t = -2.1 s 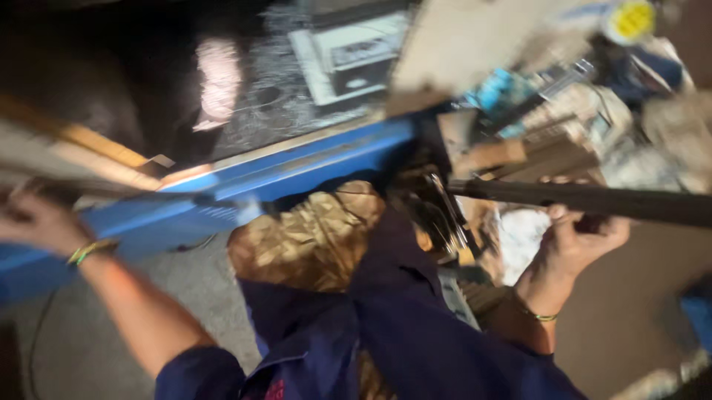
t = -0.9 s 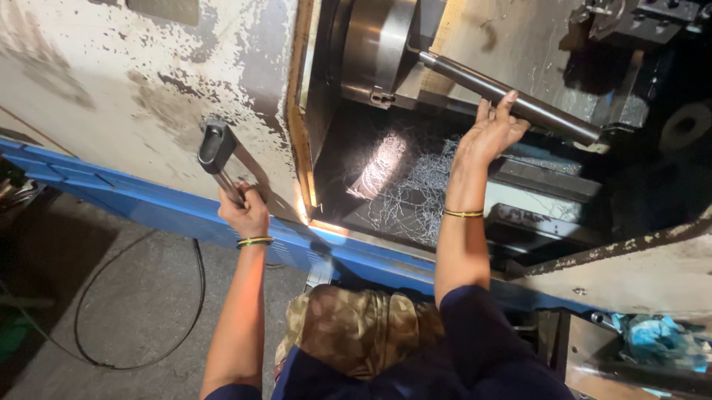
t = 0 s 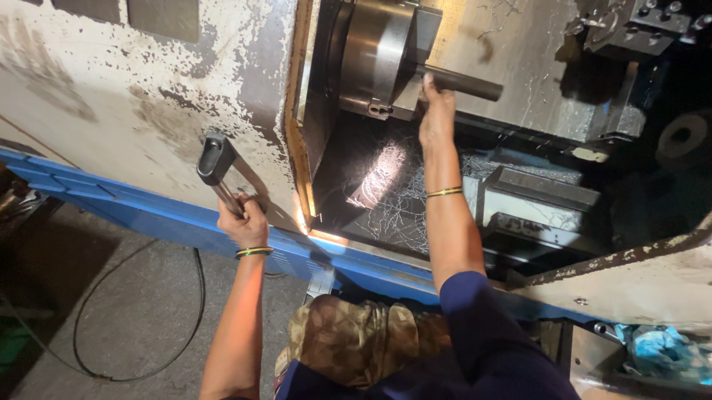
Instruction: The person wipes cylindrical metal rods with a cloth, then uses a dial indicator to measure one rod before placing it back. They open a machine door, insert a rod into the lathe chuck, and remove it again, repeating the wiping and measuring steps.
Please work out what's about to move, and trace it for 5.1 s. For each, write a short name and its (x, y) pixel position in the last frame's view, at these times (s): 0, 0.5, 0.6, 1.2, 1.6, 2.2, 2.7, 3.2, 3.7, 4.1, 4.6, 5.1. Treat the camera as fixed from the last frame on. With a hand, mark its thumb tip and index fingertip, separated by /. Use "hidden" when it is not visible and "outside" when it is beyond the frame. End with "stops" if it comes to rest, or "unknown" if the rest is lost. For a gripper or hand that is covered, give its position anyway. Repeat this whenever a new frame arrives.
white sliding machine door with black handle: (161, 100) (165, 102) (168, 101) (168, 107) (169, 108) (170, 112) (172, 109) (168, 107) (167, 106) (166, 106) (177, 109) (174, 103)
left hand: (242, 193)/(242, 195) (244, 193)/(242, 195) (243, 193)/(243, 196) (244, 194)/(241, 193) (244, 197)/(242, 199) (244, 197)/(244, 201) (244, 196)/(242, 198) (243, 197)/(241, 197) (243, 198)/(242, 200) (242, 198)/(242, 201) (240, 207)/(238, 206) (243, 211)/(233, 211)
right hand: (431, 68)/(434, 69) (450, 114)/(498, 90) (438, 115)/(482, 88) (464, 80)/(485, 68) (470, 76)/(469, 79) (469, 69)/(464, 87) (483, 77)/(483, 83) (489, 71)/(481, 92) (458, 84)/(466, 71) (464, 81)/(472, 66) (474, 72)/(461, 82) (502, 53)/(501, 22)

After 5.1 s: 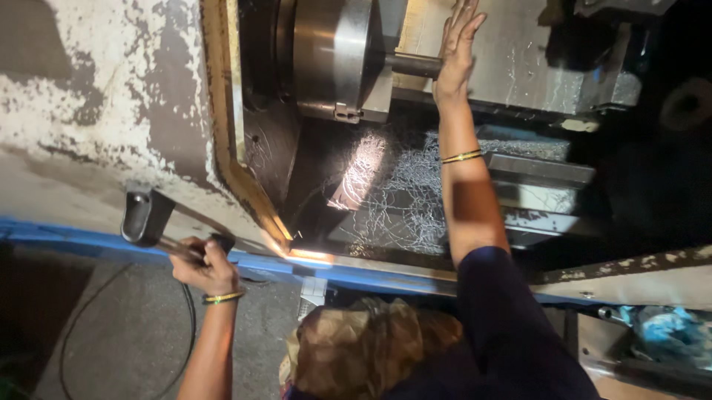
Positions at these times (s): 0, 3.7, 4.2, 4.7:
white sliding machine door with black handle: (100, 128) (443, 160) (468, 186) (451, 206)
left hand: (209, 239)/(198, 240) (490, 276)/(482, 275) (482, 275)/(476, 274) (482, 279)/(475, 275)

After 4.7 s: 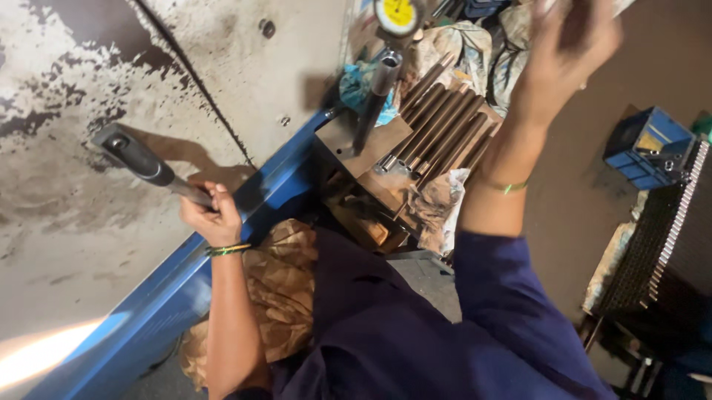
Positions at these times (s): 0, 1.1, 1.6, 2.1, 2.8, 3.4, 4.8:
white sliding machine door with black handle: (83, 172) (116, 198) (158, 184) (92, 163) stops
stained white wiping cloth: (436, 209) (436, 209) (436, 205) (472, 172) (342, 216) (323, 234) (365, 198)
left hand: (218, 184)/(211, 187) (219, 194)/(201, 188) (209, 201)/(185, 195) (232, 221)/(183, 220) (318, 247)/(315, 226) (322, 234)/(301, 217) (353, 250)/(370, 228)

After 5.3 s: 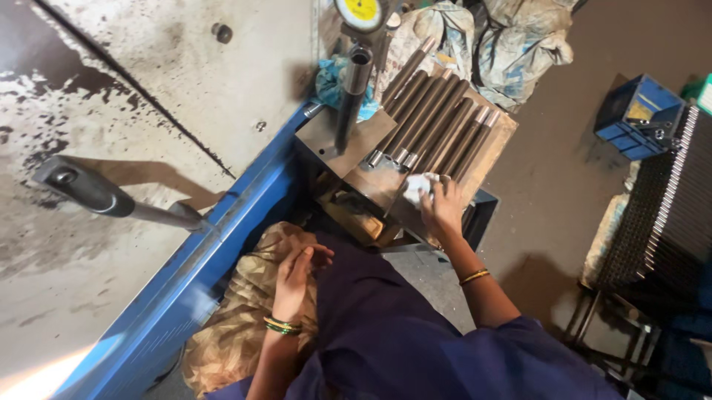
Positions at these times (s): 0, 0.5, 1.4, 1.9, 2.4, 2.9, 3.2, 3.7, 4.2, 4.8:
stained white wiping cloth: (419, 200) (427, 214) stops
long bore gauge with white dial: (384, 51) hidden hidden hidden (382, 57) (419, 46) outside outside outside outside
hollow steel rod with shiny ends: (350, 102) (350, 102) (354, 116) (358, 113) (358, 113) (358, 113) (358, 113) (358, 113) (358, 122) (356, 120)
left hand: (307, 249)/(324, 251) (273, 270)/(284, 266) (257, 300)/(268, 293) (259, 289)/(269, 282) (242, 289)/(252, 282) (255, 284)/(263, 276) (304, 204)/(302, 176) (349, 70)/(354, 44) (342, 65)/(360, 44) (347, 65)/(360, 45)
right hand: (421, 194)/(430, 181) (394, 169)/(406, 137) (344, 152)/(349, 136) (384, 119)/(384, 97) (374, 43)/(372, 51) (416, 22)/(410, 23) outside outside outside outside

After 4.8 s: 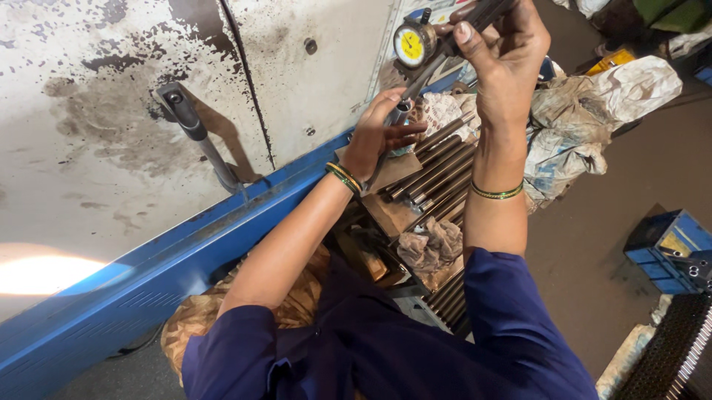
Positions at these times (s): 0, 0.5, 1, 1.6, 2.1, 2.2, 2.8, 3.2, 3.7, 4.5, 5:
long bore gauge with white dial: (462, 31) (477, 27) (478, 31) (447, 37) (443, 32) (444, 30) (440, 34) (432, 23) (435, 23) (515, 51) (463, 97)
left hand: (391, 97)/(405, 89) (406, 97)/(415, 97) (402, 96)/(416, 105) (389, 91)/(412, 102) (391, 100)/(409, 100) (390, 101)/(409, 101) (391, 102)/(409, 105) (389, 103)/(407, 102) (389, 100)/(407, 99) (355, 110)/(374, 103) (204, 256)/(212, 253)
right hand: (458, 26)/(477, 1) (485, 9)/(496, 2) (485, 14)/(497, 5) (450, 19)/(465, 8) (440, 19)/(454, 0) (440, 19)/(453, 3) (428, 31)/(445, 7) (413, 33)/outside (416, 33)/outside (539, 31)/(573, 29) (454, 100)/(456, 95)

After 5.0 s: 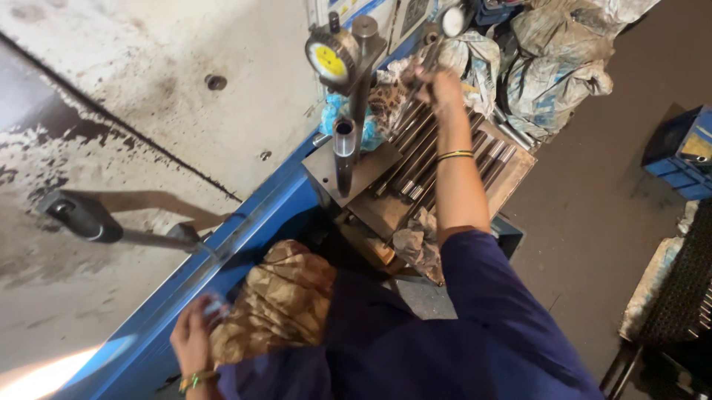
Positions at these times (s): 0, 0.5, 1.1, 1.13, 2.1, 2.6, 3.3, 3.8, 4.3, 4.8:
stained white wiping cloth: (419, 244) (419, 244) (419, 244) (419, 244) (419, 244) (419, 244) (419, 244) (419, 244) (423, 239) (315, 279)
long bore gauge with white dial: (429, 61) (394, 89) (392, 87) (392, 87) hidden hidden hidden hidden hidden hidden
hollow steel rod with shiny ends: (345, 157) (345, 157) (345, 157) (345, 157) (380, 171) (530, 171) (503, 194) (496, 187) stops
left hand: (197, 305)/(206, 297) (188, 343)/(184, 339) (196, 342)/(191, 336) (196, 343)/(192, 337) (199, 347)/(193, 339) (213, 337)/(209, 332) (235, 323)/(225, 329) (237, 325)/(227, 330) (228, 333)/(219, 328) (273, 324)/(265, 296)
right hand: (419, 68)/(421, 61) (384, 85)/(384, 85) (404, 84)/(411, 82) (410, 86)/(416, 83) (377, 171)/(395, 144) (520, 172)/(536, 160) (491, 242)/(480, 232) (491, 220)/(494, 203) (417, 259)/(420, 228) (342, 269)/(345, 247)

